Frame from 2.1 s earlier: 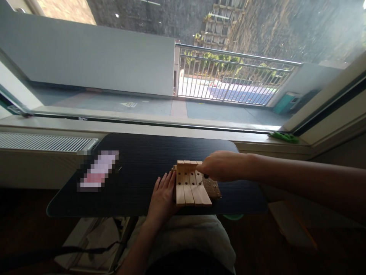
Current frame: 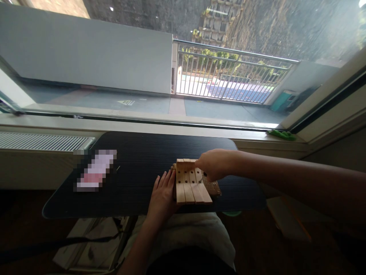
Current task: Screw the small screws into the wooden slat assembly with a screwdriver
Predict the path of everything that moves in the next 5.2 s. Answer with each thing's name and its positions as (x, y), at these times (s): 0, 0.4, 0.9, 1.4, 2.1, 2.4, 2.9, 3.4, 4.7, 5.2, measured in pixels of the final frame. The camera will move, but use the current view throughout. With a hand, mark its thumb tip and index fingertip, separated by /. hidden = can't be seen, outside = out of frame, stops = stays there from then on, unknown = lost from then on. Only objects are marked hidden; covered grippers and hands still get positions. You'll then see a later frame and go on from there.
small black-handled screwdriver: (205, 173) (204, 173) (204, 174) (205, 173) (202, 177) (201, 180) (201, 176) (201, 177) (206, 174) (204, 174)

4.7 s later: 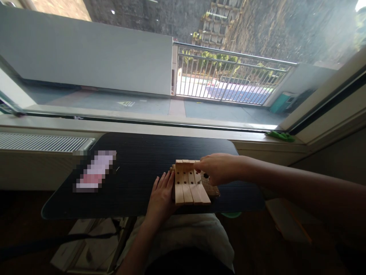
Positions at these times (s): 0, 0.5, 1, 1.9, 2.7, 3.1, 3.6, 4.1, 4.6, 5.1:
right hand: (212, 181)/(197, 174) (206, 176)/(201, 177) (205, 177)/(199, 179) (201, 177)/(195, 178) (199, 176)/(197, 174) (205, 181)/(199, 173) (203, 174)/(204, 176) (205, 176)/(198, 174) (201, 176)/(200, 174) (200, 174)/(195, 169)

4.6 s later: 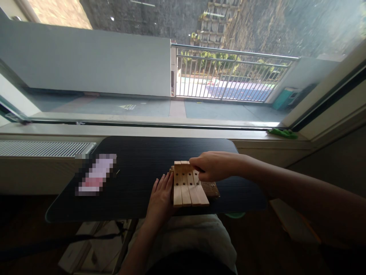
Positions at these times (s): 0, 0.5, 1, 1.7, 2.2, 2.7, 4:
right hand: (200, 177)/(199, 175) (199, 175)/(194, 170) (195, 171)/(194, 168) (205, 179)/(198, 174) (206, 175)/(201, 178) (206, 176)/(204, 177) (201, 173)/(201, 172)

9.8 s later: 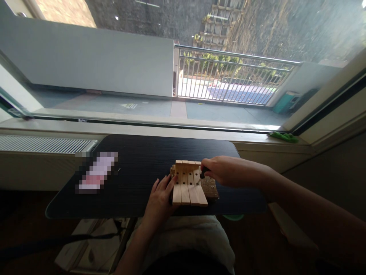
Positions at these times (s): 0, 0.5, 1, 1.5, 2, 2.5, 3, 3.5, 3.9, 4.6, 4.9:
right hand: (206, 173)/(204, 177) (203, 171)/(206, 173) (201, 172)/(209, 173) (198, 170)/(208, 174) (193, 167)/(208, 174) (200, 169)/(200, 168) (204, 171)/(201, 170) (202, 170)/(201, 171) (199, 171)/(199, 171) (195, 170)/(202, 169) (194, 169)/(202, 171)

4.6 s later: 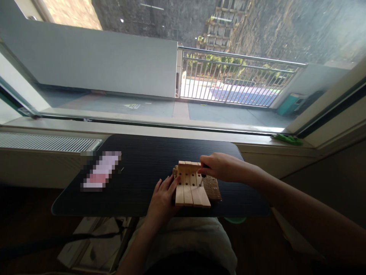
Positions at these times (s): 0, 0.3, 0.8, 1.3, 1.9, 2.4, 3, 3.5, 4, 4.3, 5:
right hand: (198, 171)/(204, 170) (197, 170)/(205, 172) (197, 169)/(206, 169) (206, 174)/(208, 176) (210, 177)/(207, 178) (206, 177)/(205, 176) (204, 174)/(205, 174) (204, 173)/(208, 169) (201, 173)/(210, 169) (199, 174)/(208, 172) (208, 175)/(205, 168)

